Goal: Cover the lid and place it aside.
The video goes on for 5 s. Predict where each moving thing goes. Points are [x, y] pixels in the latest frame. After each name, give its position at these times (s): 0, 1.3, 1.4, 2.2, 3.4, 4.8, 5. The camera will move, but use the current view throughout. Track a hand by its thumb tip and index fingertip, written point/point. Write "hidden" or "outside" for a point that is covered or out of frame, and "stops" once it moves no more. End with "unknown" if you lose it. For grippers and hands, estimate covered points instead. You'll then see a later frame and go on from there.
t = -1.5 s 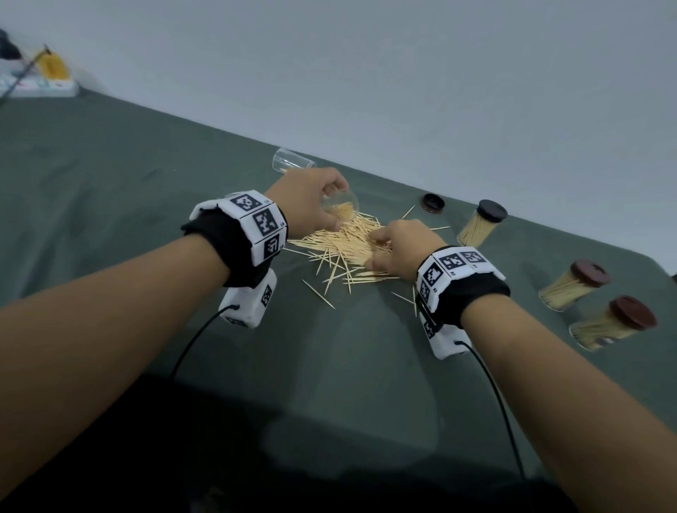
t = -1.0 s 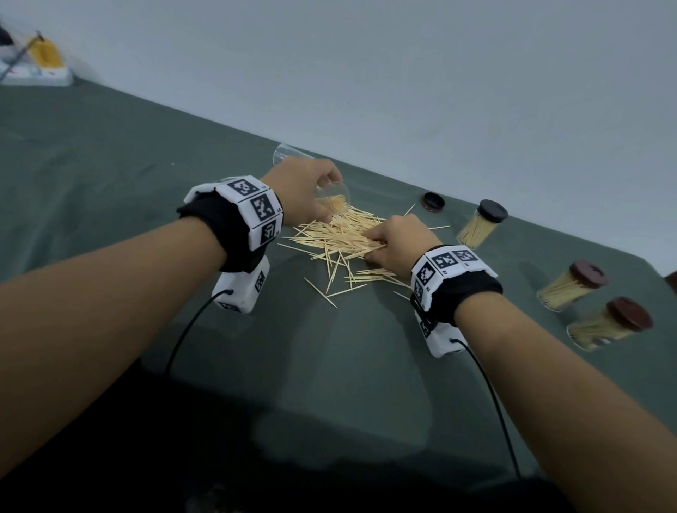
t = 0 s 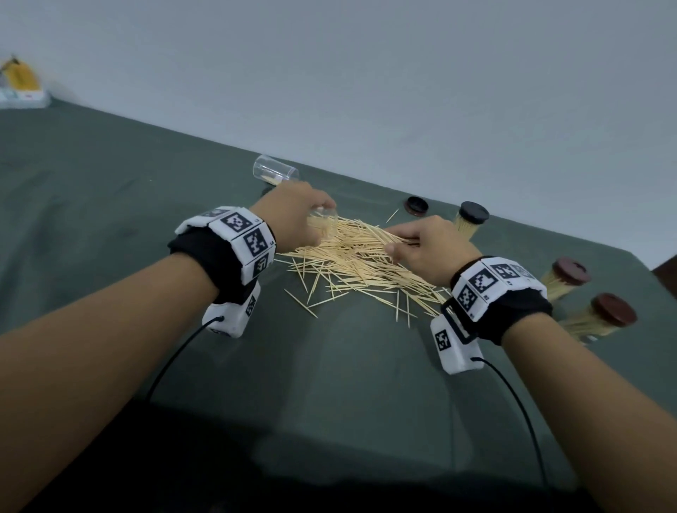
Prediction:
clear plastic tube with label: [317, 222] [344, 236] [347, 234] [347, 237] [350, 234] [350, 233] [355, 244]
left hand: [321, 240]/[333, 205] [353, 254]/[361, 219] [359, 254]/[364, 219] [358, 260]/[361, 221] [373, 254]/[366, 227] [373, 249]/[363, 232] [378, 259]/[370, 241]
right hand: [387, 244]/[377, 236] [385, 243]/[375, 232] [382, 245]/[373, 232] [376, 232]/[375, 220] [378, 236]/[372, 222] [383, 236]/[372, 216] [388, 232]/[378, 221]

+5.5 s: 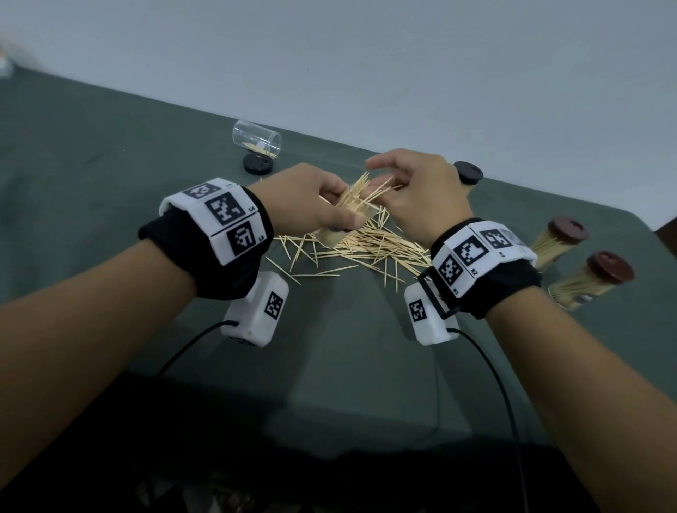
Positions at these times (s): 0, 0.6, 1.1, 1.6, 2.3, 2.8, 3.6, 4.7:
clear plastic tube with label: [338, 220] [332, 205] [340, 217] [336, 208] [338, 214] [338, 209] [345, 207] [276, 166]
bunch of toothpicks: [359, 194] [340, 182] [353, 207] [346, 187] [343, 196] [344, 192] [350, 194] hidden
left hand: [369, 221]/[363, 208] [353, 196]/[345, 195] [360, 226]/[352, 196] [358, 203]/[350, 190] [361, 214]/[358, 194] [358, 213]/[349, 189] [362, 220]/[358, 189] [287, 183]/[281, 150]
right hand: [374, 187]/[364, 163] [370, 192]/[360, 159] [383, 194]/[372, 201] [371, 184]/[362, 172] [366, 193]/[353, 194] [394, 202]/[353, 190] [406, 208]/[352, 194] [321, 254]/[331, 185]

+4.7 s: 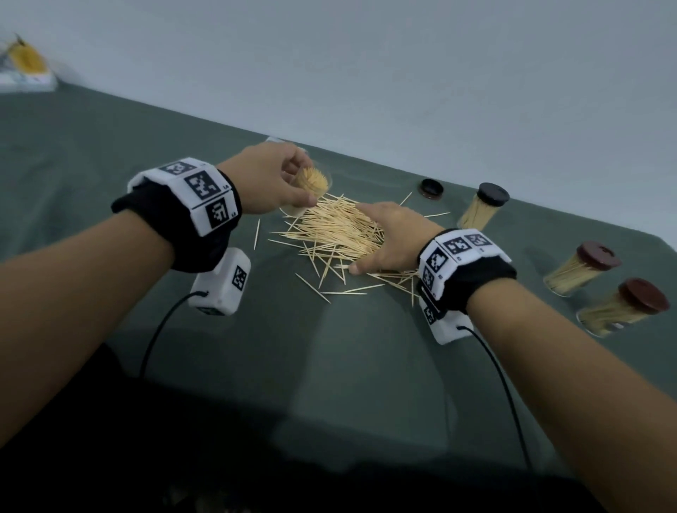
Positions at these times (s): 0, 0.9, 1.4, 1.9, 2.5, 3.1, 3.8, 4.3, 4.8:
clear plastic tube with label: [309, 185] [305, 190] [309, 194] [315, 194] [329, 195] [347, 210] [364, 218] stops
bunch of toothpicks: hidden [334, 227] [336, 228] [344, 224] [381, 214] [421, 214] [400, 224] [399, 221] [393, 219]
left hand: [319, 202]/[313, 169] [315, 202]/[309, 169] [320, 206]/[314, 171] [325, 207]/[318, 172] [334, 212]/[331, 177] [351, 230]/[356, 193] [382, 241]/[385, 201] [379, 239]/[379, 208] [380, 241]/[378, 208]
right hand: [348, 271]/[358, 203] [343, 253]/[339, 214] [346, 243]/[343, 229] [355, 234]/[348, 219] [385, 218]/[377, 210] [425, 222]/[417, 210] [398, 230]/[388, 210] [396, 234]/[390, 209] [397, 235]/[390, 196]

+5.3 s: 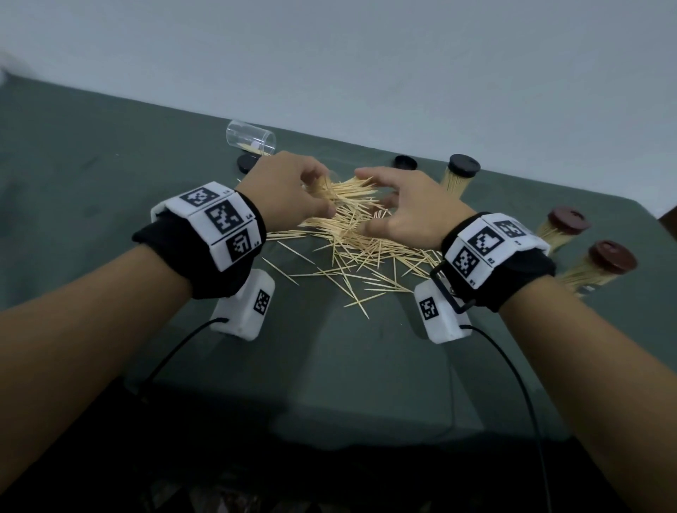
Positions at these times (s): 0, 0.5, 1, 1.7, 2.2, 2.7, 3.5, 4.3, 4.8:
clear plastic tube with label: [318, 190] [323, 198] [327, 201] [321, 198] [328, 199] [328, 199] [327, 201] [322, 202] [332, 203]
bunch of toothpicks: [349, 191] [353, 198] [353, 194] [340, 184] [342, 193] [349, 186] [337, 180] [330, 182] [339, 189]
left hand: [340, 209]/[331, 174] [345, 218]/[340, 188] [349, 218]/[341, 192] [347, 202]/[333, 179] [347, 216]/[338, 186] [349, 215]/[340, 188] [348, 202]/[342, 185] [341, 196]/[329, 180] [349, 208]/[341, 183]
right hand: [354, 228]/[352, 172] [359, 202]/[356, 190] [356, 192]/[351, 171] [353, 167]/[362, 200] [357, 188]/[354, 183] [371, 185]/[351, 156] [362, 180]/[343, 174] [389, 189]/[355, 144] [389, 206]/[352, 165]

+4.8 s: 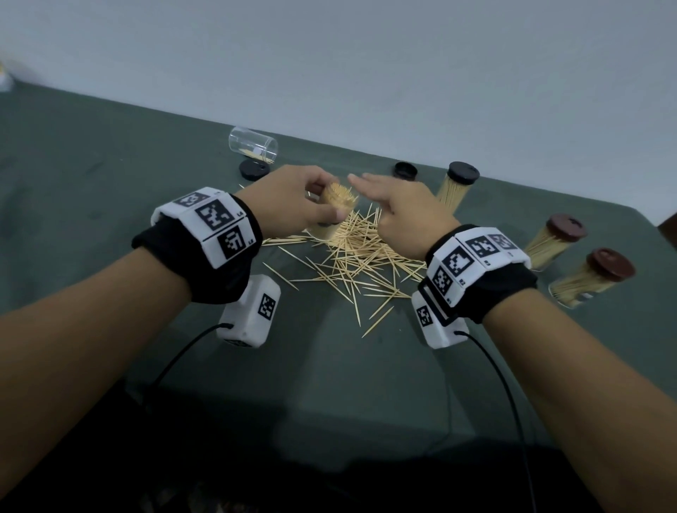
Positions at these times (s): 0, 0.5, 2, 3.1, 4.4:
clear plastic tube with label: [332, 209] [334, 207] [339, 212] [245, 175] [232, 172]
black round lid: [254, 169] [254, 169] [254, 169] hidden [280, 163]
left hand: [349, 214]/[341, 189] [349, 219]/[344, 189] [351, 230]/[353, 194] [263, 181]/[252, 151] [247, 178]/[238, 148]
right hand: [389, 213]/[352, 172] [389, 203]/[346, 197] [398, 215]/[352, 199] [298, 155]/[270, 149] [282, 170]/[277, 156]

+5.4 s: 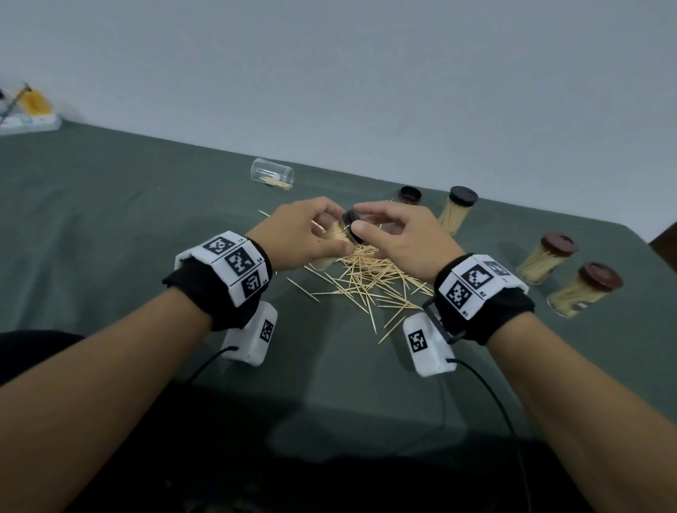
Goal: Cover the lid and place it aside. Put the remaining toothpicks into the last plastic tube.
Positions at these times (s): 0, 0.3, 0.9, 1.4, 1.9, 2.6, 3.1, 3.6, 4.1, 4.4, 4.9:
clear plastic tube with label: [333, 239] [342, 227] [372, 236] [365, 186] [362, 177] [359, 184] stops
black round lid: [353, 226] [351, 196] [376, 208] [370, 156] [367, 155] [364, 163] stops
nearly empty clear plastic tube: [272, 173] [272, 173] [272, 173] [272, 173] [275, 174] [279, 176] [238, 183] [236, 189] [252, 185] [246, 184] [252, 186]
pile of loose toothpicks: [368, 271] [368, 271] [368, 271] [368, 271] [368, 271] [368, 271] [368, 271] [318, 259] [361, 264] [350, 271] [377, 274]
left hand: [355, 245]/[347, 215] [348, 209]/[336, 186] [371, 275]/[369, 206] [362, 217]/[362, 150] [307, 178]/[304, 156] [285, 185]/[281, 163] [244, 191]/[236, 168] [241, 191]/[233, 166] [256, 190]/[249, 166] [252, 190]/[243, 166] [258, 190]/[249, 167]
right hand: [350, 225]/[350, 208] [342, 265]/[358, 189] [371, 276]/[378, 206] [364, 166]/[374, 157] [353, 168]/[368, 150] [355, 167]/[367, 151] [279, 216]/[282, 216] [253, 235]/[254, 214] [325, 230]/[320, 236] [285, 268]/[254, 252] [321, 244]/[315, 246]

